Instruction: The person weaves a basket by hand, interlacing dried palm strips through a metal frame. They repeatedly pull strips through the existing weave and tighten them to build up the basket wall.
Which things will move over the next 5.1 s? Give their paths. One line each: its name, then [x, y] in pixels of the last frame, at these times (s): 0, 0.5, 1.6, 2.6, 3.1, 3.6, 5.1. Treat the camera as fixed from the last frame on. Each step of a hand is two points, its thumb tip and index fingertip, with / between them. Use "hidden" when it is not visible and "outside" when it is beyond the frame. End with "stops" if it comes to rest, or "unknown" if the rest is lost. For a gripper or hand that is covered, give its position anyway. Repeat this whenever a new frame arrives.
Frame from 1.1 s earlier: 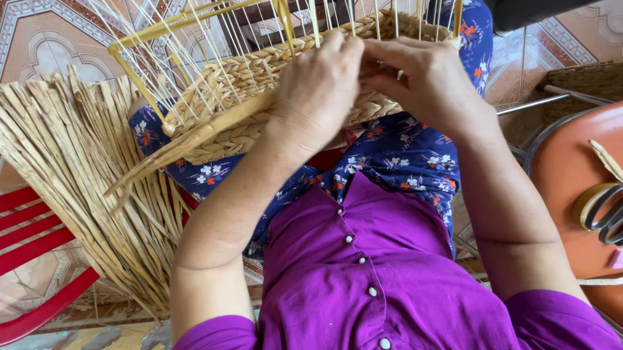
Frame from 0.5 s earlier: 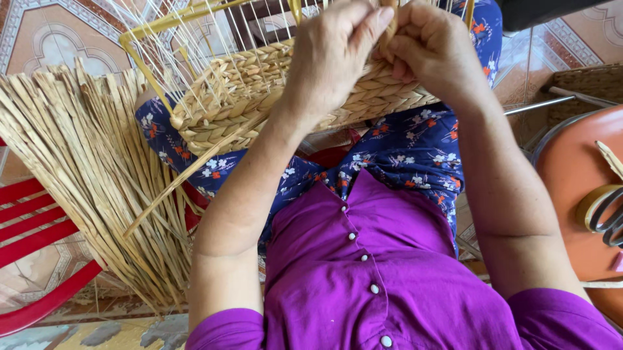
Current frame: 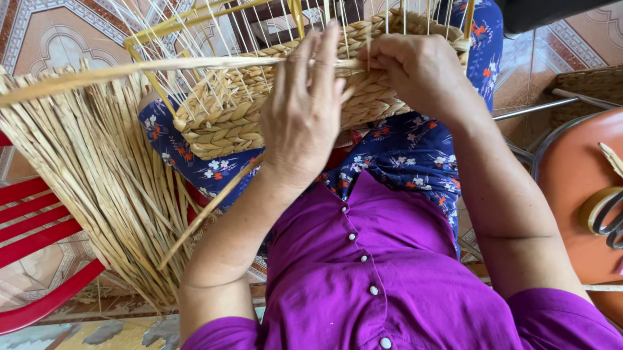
dried palm strip: [185, 65] [236, 130] [181, 190] [180, 47] [189, 137] [178, 152] [296, 168]
dried palm strip: [214, 202] [214, 202] [189, 106] [144, 72] [190, 204] [199, 170] [303, 23]
left hand: [345, 78]/[332, 31] [340, 103]/[343, 70] [313, 93]/[306, 93] [327, 49]/[326, 53] [293, 90]/[274, 71] [306, 90]/[310, 70] [283, 44]/[285, 28]
right hand: [375, 59]/[370, 51] [372, 48]/[380, 33] [357, 70]/[354, 61] [353, 54]/[356, 42] [341, 72]/[336, 63] [346, 49]/[346, 39] [327, 65]/[327, 45]

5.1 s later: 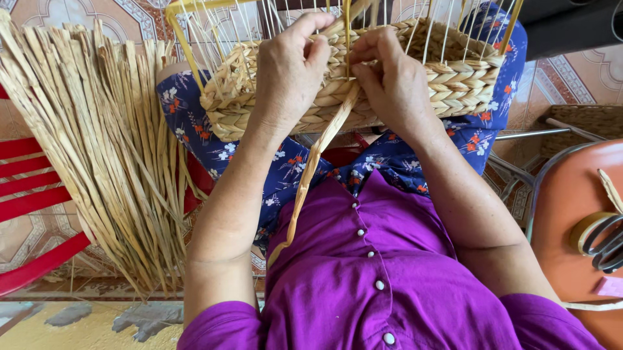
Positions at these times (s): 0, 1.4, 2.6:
woven basket with metal frame: [346, 68] [366, 76] [368, 70]
dried palm strip: [312, 163] [330, 166] [217, 103]
dried palm strip: [346, 19] [269, 145] [292, 57]
left hand: [321, 38]/[325, 22] [265, 151]/[228, 118] [339, 84]/[320, 79]
right hand: [361, 65]/[366, 45] [521, 58]/[519, 40] [356, 78]/[361, 68]

